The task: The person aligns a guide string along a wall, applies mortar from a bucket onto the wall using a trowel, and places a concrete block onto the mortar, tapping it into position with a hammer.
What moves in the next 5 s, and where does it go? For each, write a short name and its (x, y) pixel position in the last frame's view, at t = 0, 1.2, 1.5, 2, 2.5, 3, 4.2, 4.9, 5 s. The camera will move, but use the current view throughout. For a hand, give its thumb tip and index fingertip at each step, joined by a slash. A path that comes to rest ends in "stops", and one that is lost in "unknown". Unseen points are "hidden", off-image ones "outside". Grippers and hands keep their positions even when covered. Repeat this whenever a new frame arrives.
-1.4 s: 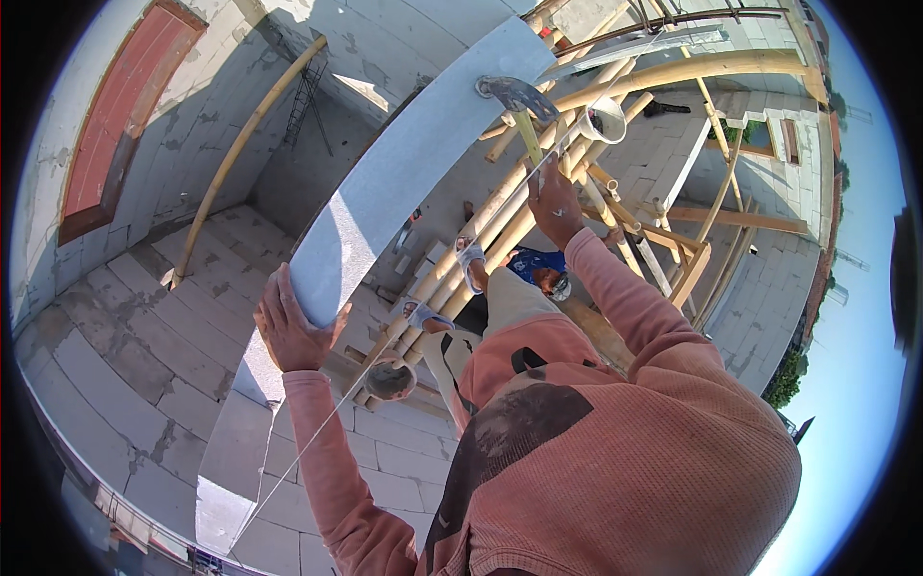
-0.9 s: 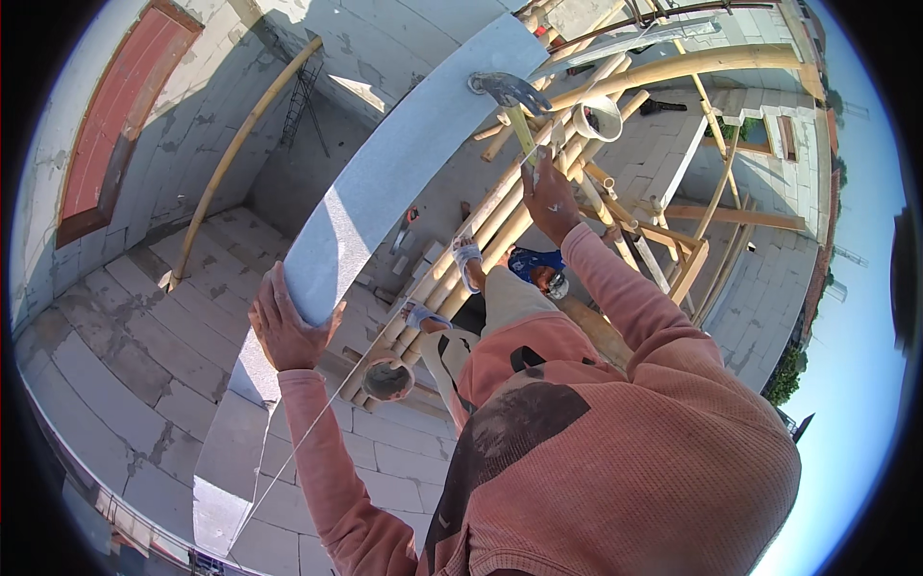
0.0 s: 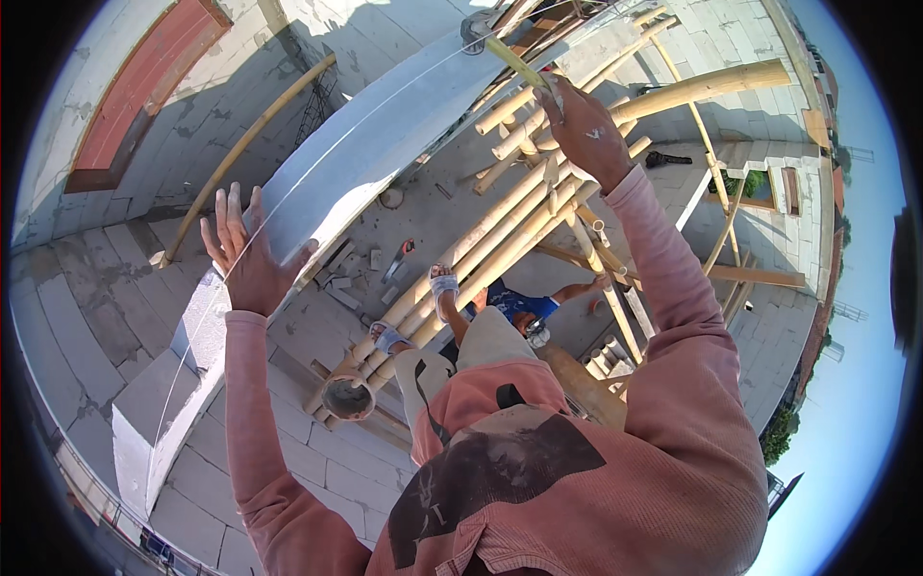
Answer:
claw hammer with yellow-green handle: (515, 63) (514, 67) (503, 54) (497, 105) (360, 190) (342, 217) (464, 103) (507, 48) (508, 42)
large light gray concrete block: (368, 144) (392, 121) (373, 119) (331, 172) (287, 219) (291, 220) (359, 151) (374, 142) (373, 140)
left hand: (309, 243)/(255, 187) (402, 134)/(367, 75) (392, 132)/(355, 75) (332, 233)/(269, 179) (278, 271)/(225, 224) (275, 271)/(221, 224) (354, 184)/(297, 130) (346, 184)/(297, 134) (345, 184)/(296, 134)
right hand: (542, 95)/(550, 81) (549, 100)/(546, 81) (544, 99)/(542, 75) (524, 133)/(519, 146) (394, 227)/(403, 227) (368, 260)/(374, 245) (507, 141)/(499, 109) (543, 92)/(539, 62) (545, 92)/(541, 60)

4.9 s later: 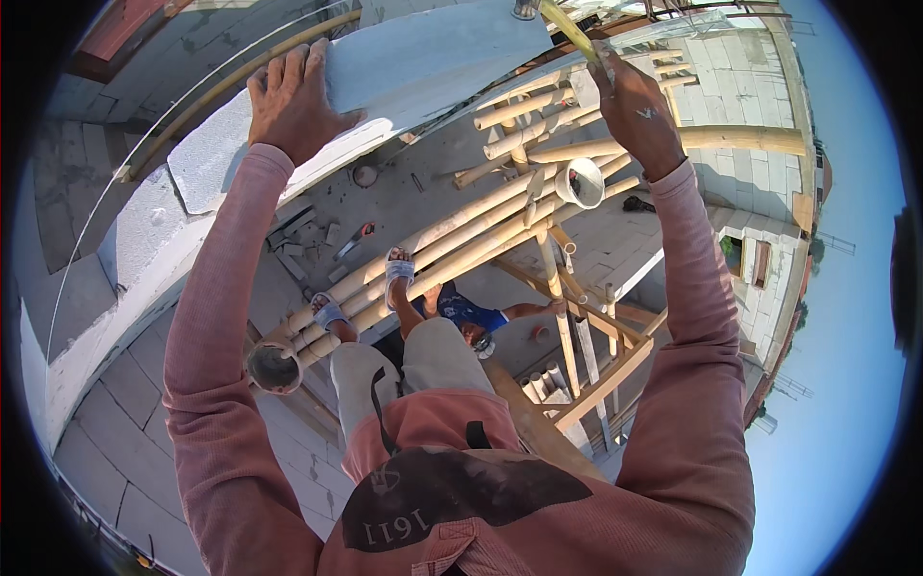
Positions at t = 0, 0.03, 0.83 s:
claw hammer with yellow-green handle: (568, 27) (572, 22) (573, 49)
right hand: (589, 80)/(594, 51) (592, 80)/(598, 50) (598, 84)/(604, 70)

